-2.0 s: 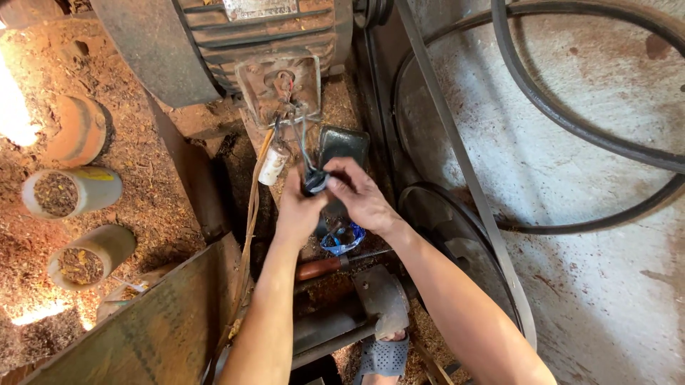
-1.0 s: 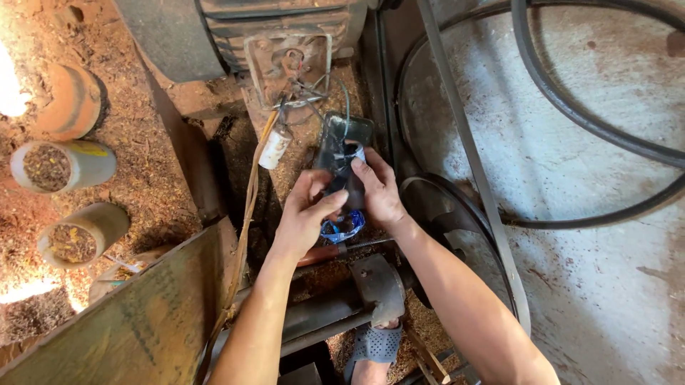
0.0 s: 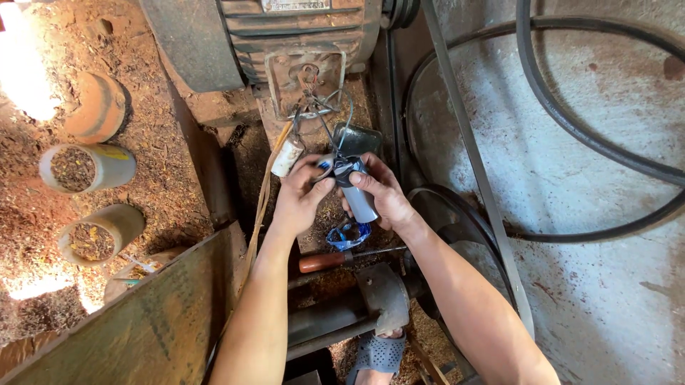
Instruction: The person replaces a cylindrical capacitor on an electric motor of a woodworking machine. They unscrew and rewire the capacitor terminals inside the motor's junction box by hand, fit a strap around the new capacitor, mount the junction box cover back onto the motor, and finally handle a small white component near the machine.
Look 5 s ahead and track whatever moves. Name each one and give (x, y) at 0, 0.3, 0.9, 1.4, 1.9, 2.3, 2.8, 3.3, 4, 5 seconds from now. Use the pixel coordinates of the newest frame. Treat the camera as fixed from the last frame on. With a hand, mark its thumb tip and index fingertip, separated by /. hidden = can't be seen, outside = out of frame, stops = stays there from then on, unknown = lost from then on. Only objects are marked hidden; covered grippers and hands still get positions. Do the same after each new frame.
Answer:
grey-blue cylindrical capacitor: (356, 192) (360, 189) (355, 177) (348, 176) (358, 177) (366, 163) (366, 186) (360, 187) (350, 187) (342, 181)
roll of black electrical tape: (323, 168) (338, 161) (369, 145) (364, 141) (366, 140) (336, 174) (322, 183) (324, 175) (328, 143) (335, 159)
left hand: (332, 183)/(327, 177) (333, 172)/(332, 153) (324, 128)/(358, 137) (336, 145)/(371, 131) (376, 147)/(346, 112) (351, 177)/(337, 176) (327, 179)/(317, 191) (343, 175)/(335, 173) (326, 167)/(324, 149) (310, 144)/(324, 140)
right hand: (354, 175)/(355, 170) (351, 181)/(355, 165) (341, 190)/(371, 164) (337, 187)/(365, 144) (340, 184)/(355, 158) (352, 169)/(374, 138) (350, 182)/(360, 160) (357, 169)/(347, 165) (345, 182)/(340, 170) (331, 189)/(356, 142)

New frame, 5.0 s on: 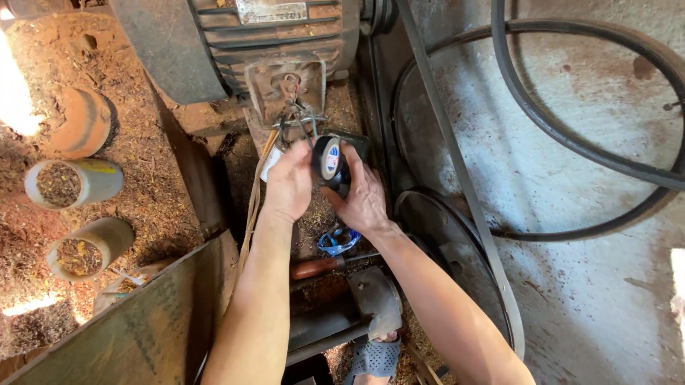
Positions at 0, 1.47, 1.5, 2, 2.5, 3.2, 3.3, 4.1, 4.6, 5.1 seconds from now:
grey-blue cylindrical capacitor: (336, 182) (336, 181) (338, 182) (339, 187) (340, 182) (344, 173) (344, 174) (327, 187) (331, 193) (321, 192)
roll of black electrical tape: (329, 159) (299, 168) (298, 165) (326, 148) (339, 154) (324, 173) (306, 180) (337, 156) (332, 169) (290, 189)
left hand: (302, 145)/(317, 141) (315, 181)/(303, 170) (315, 179)/(302, 167) (313, 168)/(311, 152) (330, 168)/(321, 157) (323, 188)/(319, 184) (309, 180)/(306, 187) (316, 153)/(317, 159) (340, 172)/(325, 134) (301, 185)/(301, 172)
right hand: (326, 190)/(348, 142) (328, 194)/(331, 161) (328, 194)/(330, 162) (330, 191)/(337, 165) (323, 190)/(337, 166) (336, 180)/(349, 151) (334, 181)/(347, 150) (314, 199)/(331, 164) (314, 201)/(332, 170) (318, 207)/(320, 166)

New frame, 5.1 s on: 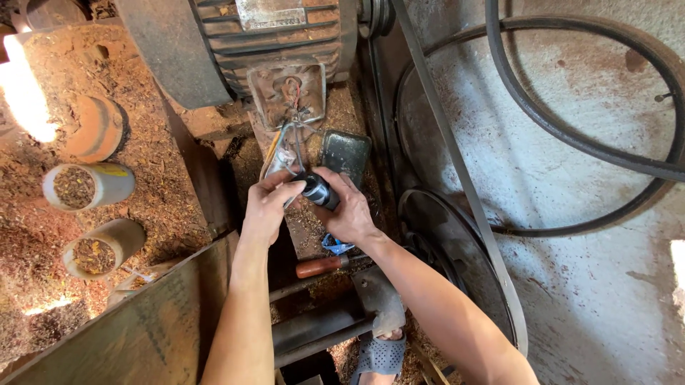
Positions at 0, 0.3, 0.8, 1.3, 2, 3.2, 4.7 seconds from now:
grey-blue cylindrical capacitor: (320, 191) (323, 194) (322, 190) (318, 189) (324, 207) (318, 192) (324, 200)
roll of black electrical tape: (290, 189) (289, 196) hidden hidden hidden (310, 212) hidden
left hand: (300, 185)/(301, 173) (302, 200)/(299, 191) (312, 174)/(311, 168) (304, 179)/(303, 171) (315, 182)/(314, 183) (307, 178)/(313, 185) (370, 239)/(360, 216)
right hand: (317, 206)/(319, 166) (315, 214)/(317, 172) (318, 205)/(312, 177) (311, 201)/(313, 169) (317, 171)/(315, 179) (314, 167)/(315, 169) (318, 170)/(310, 174)

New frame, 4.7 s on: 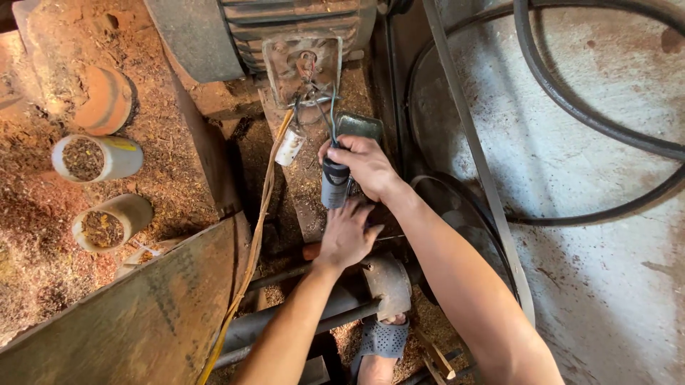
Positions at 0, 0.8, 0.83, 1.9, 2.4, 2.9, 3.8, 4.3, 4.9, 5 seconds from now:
grey-blue cylindrical capacitor: (335, 182) (245, 137) (246, 133) (191, 84) (260, 41) (254, 44) (192, 63) (183, 44) (243, 45) (249, 46)
small white capacitor: (288, 148) (288, 148) (288, 148) (355, 92) (339, 70) (316, 61) (346, 120) (382, 64) (347, 77) (344, 80)
left hand: (380, 224)/(371, 201) (244, 144)/(225, 141) (243, 139)/(222, 138) (162, 75)/(174, 86) (280, 47)/(246, 33) (271, 57)/(256, 40) (197, 40)/(163, 50) (173, 13)/(141, 33) (279, 40)/(232, 19) (282, 41)/(231, 19)
right hand: (330, 151)/(322, 155) (302, 159)/(314, 137) (296, 159)/(314, 137) (338, 101)/(367, 83) (346, 85)/(340, 49) (343, 72)/(321, 38) (368, 97)/(370, 104) (388, 58)/(403, 44) (343, 86)/(353, 62) (338, 90)/(352, 70)

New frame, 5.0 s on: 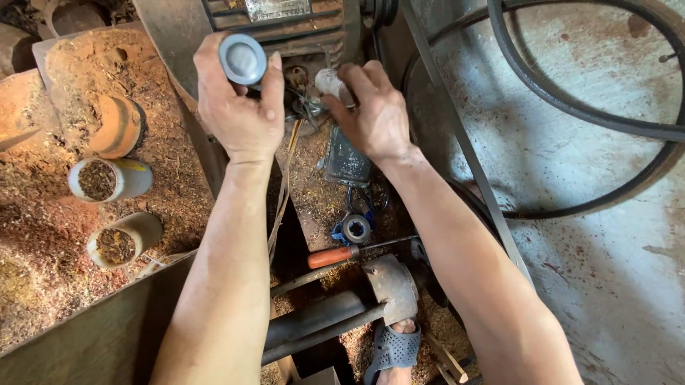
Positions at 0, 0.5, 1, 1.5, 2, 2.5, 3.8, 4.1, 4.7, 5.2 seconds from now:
grey-blue cylindrical capacitor: (244, 62) (245, 57) (234, 52) (238, 43) (236, 38) (237, 46) (240, 34) (250, 87) (276, 119) (273, 100)
small white capacitor: (334, 87) (323, 103) (346, 113) (349, 114) (346, 109) (359, 103) (315, 84) (315, 84) (315, 84) (310, 86)
left hand: (274, 55)/(226, 39) (279, 50)/(227, 31) (272, 45)/(220, 27) (274, 35)/(229, 25) (275, 33)/(216, 19) (273, 40)/(215, 23) (276, 28)/(226, 11) (254, 97)/(227, 88) (291, 150)/(270, 124) (291, 123)/(257, 102)
right hand: (331, 97)/(342, 77) (317, 96)/(328, 86) (353, 118)/(332, 89) (359, 135)/(375, 109) (348, 126)/(355, 94) (352, 114)/(369, 97) (327, 138)/(349, 106) (320, 110)/(329, 109) (298, 106)/(296, 90) (320, 109)/(324, 89)

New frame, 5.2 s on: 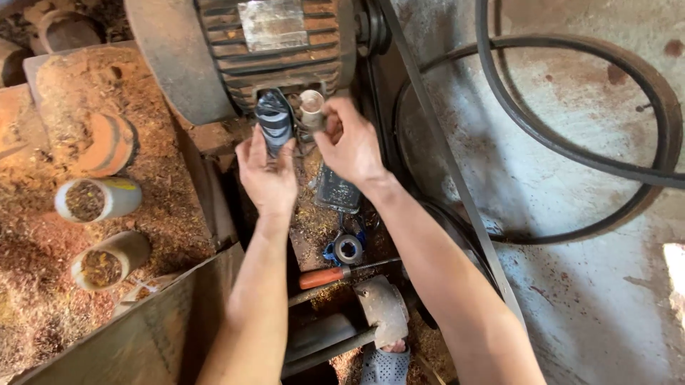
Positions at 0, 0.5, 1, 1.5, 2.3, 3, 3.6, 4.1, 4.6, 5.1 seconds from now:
grey-blue cylindrical capacitor: (274, 121) (284, 130) (280, 121) (282, 118) (282, 113) (287, 114) stops
left hand: (291, 144)/(258, 123) (292, 150)/(269, 124) (287, 146)/(264, 121) (292, 145)/(268, 128) (293, 129)/(265, 124) (291, 130)/(267, 118) (293, 133)/(270, 121) (292, 132)/(269, 118) (287, 129)/(267, 120) (294, 131)/(272, 122)
right hand: (321, 132)/(325, 113) (313, 107)/(309, 95) (286, 92)/(288, 97) (294, 93)/(292, 89) (319, 155)/(330, 140) (308, 140)/(306, 146) (307, 142)/(305, 150) (320, 141)/(318, 137) (320, 147)/(315, 148) (314, 136)/(312, 140)

